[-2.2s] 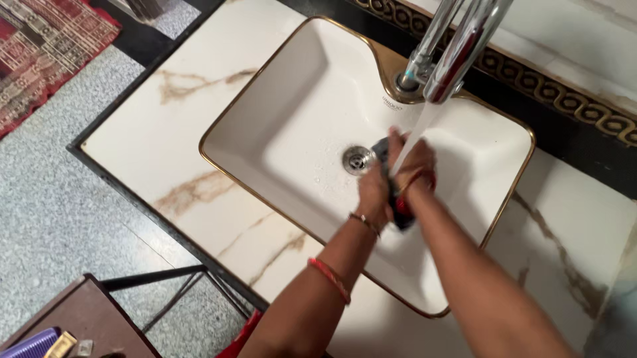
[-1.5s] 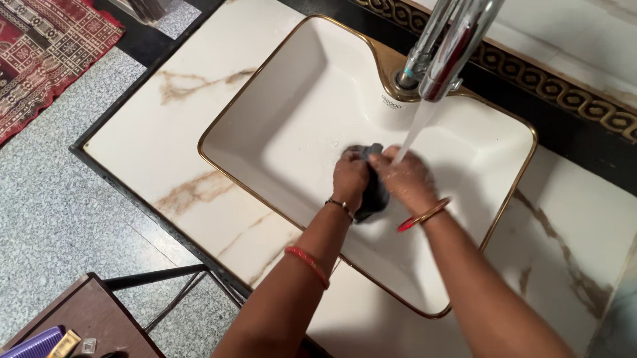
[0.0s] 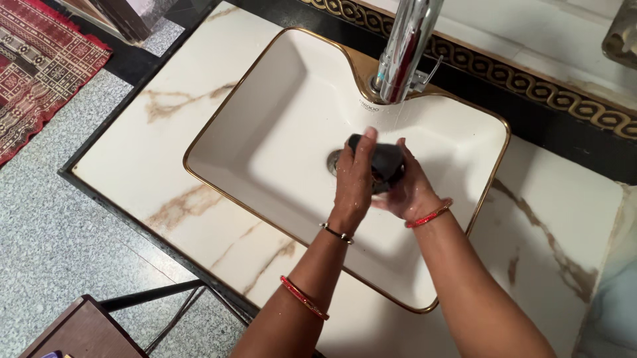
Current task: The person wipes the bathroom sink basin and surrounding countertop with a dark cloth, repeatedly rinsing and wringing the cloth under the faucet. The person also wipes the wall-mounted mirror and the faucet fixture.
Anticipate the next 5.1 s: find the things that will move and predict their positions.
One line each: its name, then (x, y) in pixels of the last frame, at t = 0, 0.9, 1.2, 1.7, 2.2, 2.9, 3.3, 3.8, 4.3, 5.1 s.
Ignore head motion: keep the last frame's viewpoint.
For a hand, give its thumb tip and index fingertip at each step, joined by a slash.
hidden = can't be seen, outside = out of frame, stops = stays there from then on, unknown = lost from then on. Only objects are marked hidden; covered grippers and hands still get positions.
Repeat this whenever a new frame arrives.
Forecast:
black and grey striped cloth: (381, 163) (383, 146) (395, 148) (413, 173) (433, 170) (622, 257) outside outside (582, 304) (556, 216)
left hand: (367, 134)/(372, 146) (381, 122)/(397, 132) (389, 144)/(386, 137) (401, 146)/(400, 167) (412, 137)/(411, 156) (557, 267)/(529, 241) (580, 339)/(567, 312) outside/(558, 345) (591, 351)/(579, 289) (497, 209)/(503, 167)
right hand: (403, 144)/(379, 157) (376, 139)/(381, 130) (417, 106)/(409, 117) (451, 135)/(430, 146) (470, 134)/(447, 139) outside outside outside outside (570, 178)/(577, 173)

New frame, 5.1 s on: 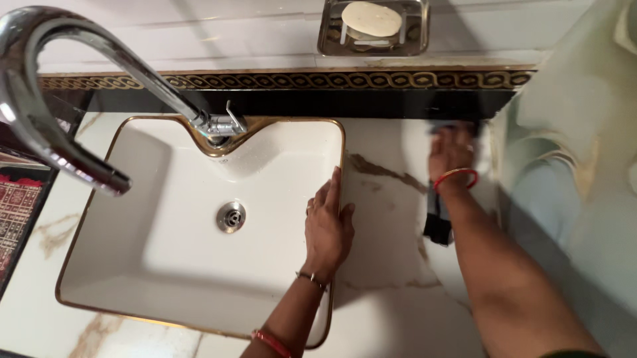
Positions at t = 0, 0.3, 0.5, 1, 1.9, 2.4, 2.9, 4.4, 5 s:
black and grey striped cloth: (441, 179) (371, 165) (373, 161) (358, 244) (383, 316) outside (265, 341) (111, 343) (391, 336)
left hand: (349, 208)/(334, 170) (351, 206)/(336, 165) (348, 207)/(334, 166) (349, 199)/(335, 170) (273, 337)/(258, 314) (253, 337)/(246, 329) (245, 341)/(244, 328) (118, 279)/(128, 285) (145, 262)/(154, 276)
right hand: (433, 142)/(440, 134) (351, 148)/(340, 131) (340, 143)/(331, 130) (347, 291)/(333, 265) (362, 356)/(369, 322) outside/(429, 349) outside outside outside/(393, 337)

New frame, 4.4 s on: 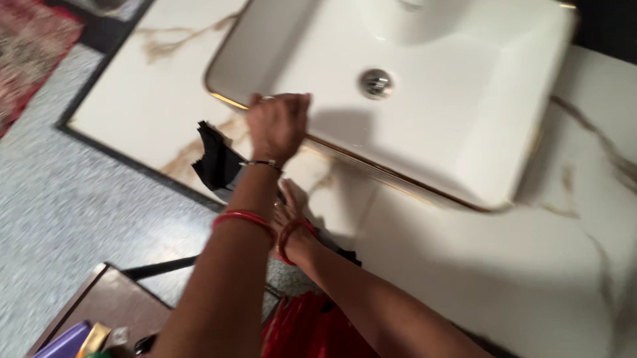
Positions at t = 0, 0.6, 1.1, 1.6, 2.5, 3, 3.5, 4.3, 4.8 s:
black and grey striped cloth: (239, 179) (535, 244) (591, 267) (514, 232) (571, 329) (561, 272) (582, 334) (618, 211) (590, 130)
left hand: (307, 98)/(302, 113) (325, 94)/(313, 119) (329, 89)/(313, 100) (469, 255)/(470, 252) (514, 327)/(511, 313) (527, 265)/(534, 256) (521, 240)/(528, 236) (459, 142)/(444, 136) (466, 137)/(458, 146)
right hand: (253, 246)/(250, 209) (507, 268)/(535, 246) (525, 264)/(565, 260) (515, 257)/(543, 261) outside (546, 248)/(597, 242) (533, 310)/(610, 343) (609, 169)/outside (592, 77)/(634, 68)

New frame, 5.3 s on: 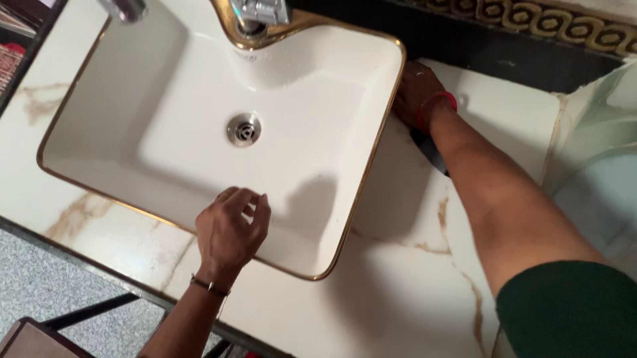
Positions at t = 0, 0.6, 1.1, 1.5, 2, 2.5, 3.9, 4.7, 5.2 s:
black and grey striped cloth: (424, 139) (399, 266) (353, 287) (475, 293) (482, 161) (418, 152) (472, 302) (323, 290) (460, 303)
left hand: (263, 196)/(259, 207) (273, 198)/(263, 183) (277, 199)/(272, 186) (279, 211)/(265, 197) (251, 202)/(248, 206) (252, 200)/(250, 203) outside/(215, 342) (259, 354)/(243, 333) (226, 340)/(214, 324)
right hand: (390, 94)/(388, 80) (357, 243)/(357, 211) (349, 320)/(350, 286) (471, 256)/(510, 240) (501, 115)/(540, 103) (391, 83)/(395, 82) (430, 307)/(461, 284) (306, 316)/(307, 285) (425, 320)/(452, 295)

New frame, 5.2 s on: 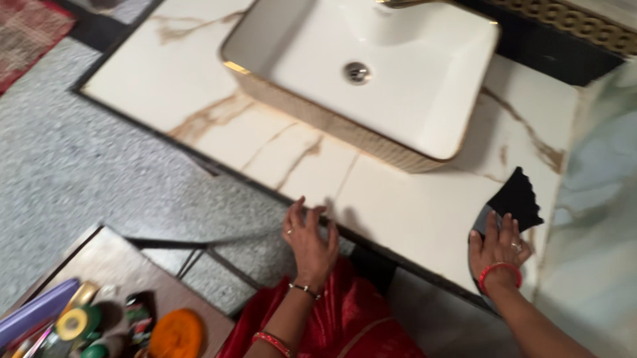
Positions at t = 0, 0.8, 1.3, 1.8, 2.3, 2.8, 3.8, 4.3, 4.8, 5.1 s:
black and grey striped cloth: (504, 217) (340, 165) (286, 167) (217, 155) (344, 180) (493, 230) (415, 175) (342, 124) (412, 46) (401, 65)
left hand: (331, 226)/(324, 209) (280, 212)/(268, 201) (259, 216)/(248, 208) (257, 244)/(241, 240) (268, 277)/(250, 273) (285, 273)/(268, 267) (292, 256)/(283, 249) (291, 183)/(279, 176) (345, 142)/(310, 96) (351, 149)/(316, 93)
right hand: (474, 236)/(495, 215) (319, 175)/(335, 149) (260, 159)/(274, 132) (233, 159)/(205, 152) (350, 217)/(335, 209) (508, 274)/(505, 269) (391, 194)/(422, 167) (365, 124)/(343, 111) (424, 62)/(427, 55) (413, 89)/(415, 79)

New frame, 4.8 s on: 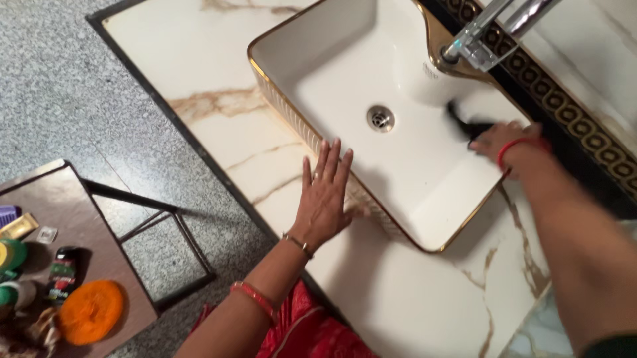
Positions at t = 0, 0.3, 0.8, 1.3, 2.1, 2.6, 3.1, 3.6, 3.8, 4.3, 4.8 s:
black and grey striped cloth: (472, 127) (453, 143) (417, 185) (314, 106) (352, 213) (227, 127) (235, 216) (163, 120) (142, 90) (157, 104) (220, 125)
left hand: (364, 211)/(350, 152) (367, 218)/(356, 151) (364, 219)/(355, 149) (313, 192)/(289, 141) (226, 160)/(202, 133) (152, 187)/(122, 170) (60, 232)/(16, 228) (25, 241)/(17, 238) (2, 224)/outside outside outside
right hand: (477, 149)/(482, 142) (454, 172)/(460, 162) (403, 187)/(406, 204) (300, 95)/(298, 108) (324, 225)/(356, 195) (224, 149)/(214, 124) (250, 225)/(255, 217) (178, 118)/(181, 118) (158, 91)/(160, 93) (157, 90)/(160, 91) (210, 112)/(217, 116)

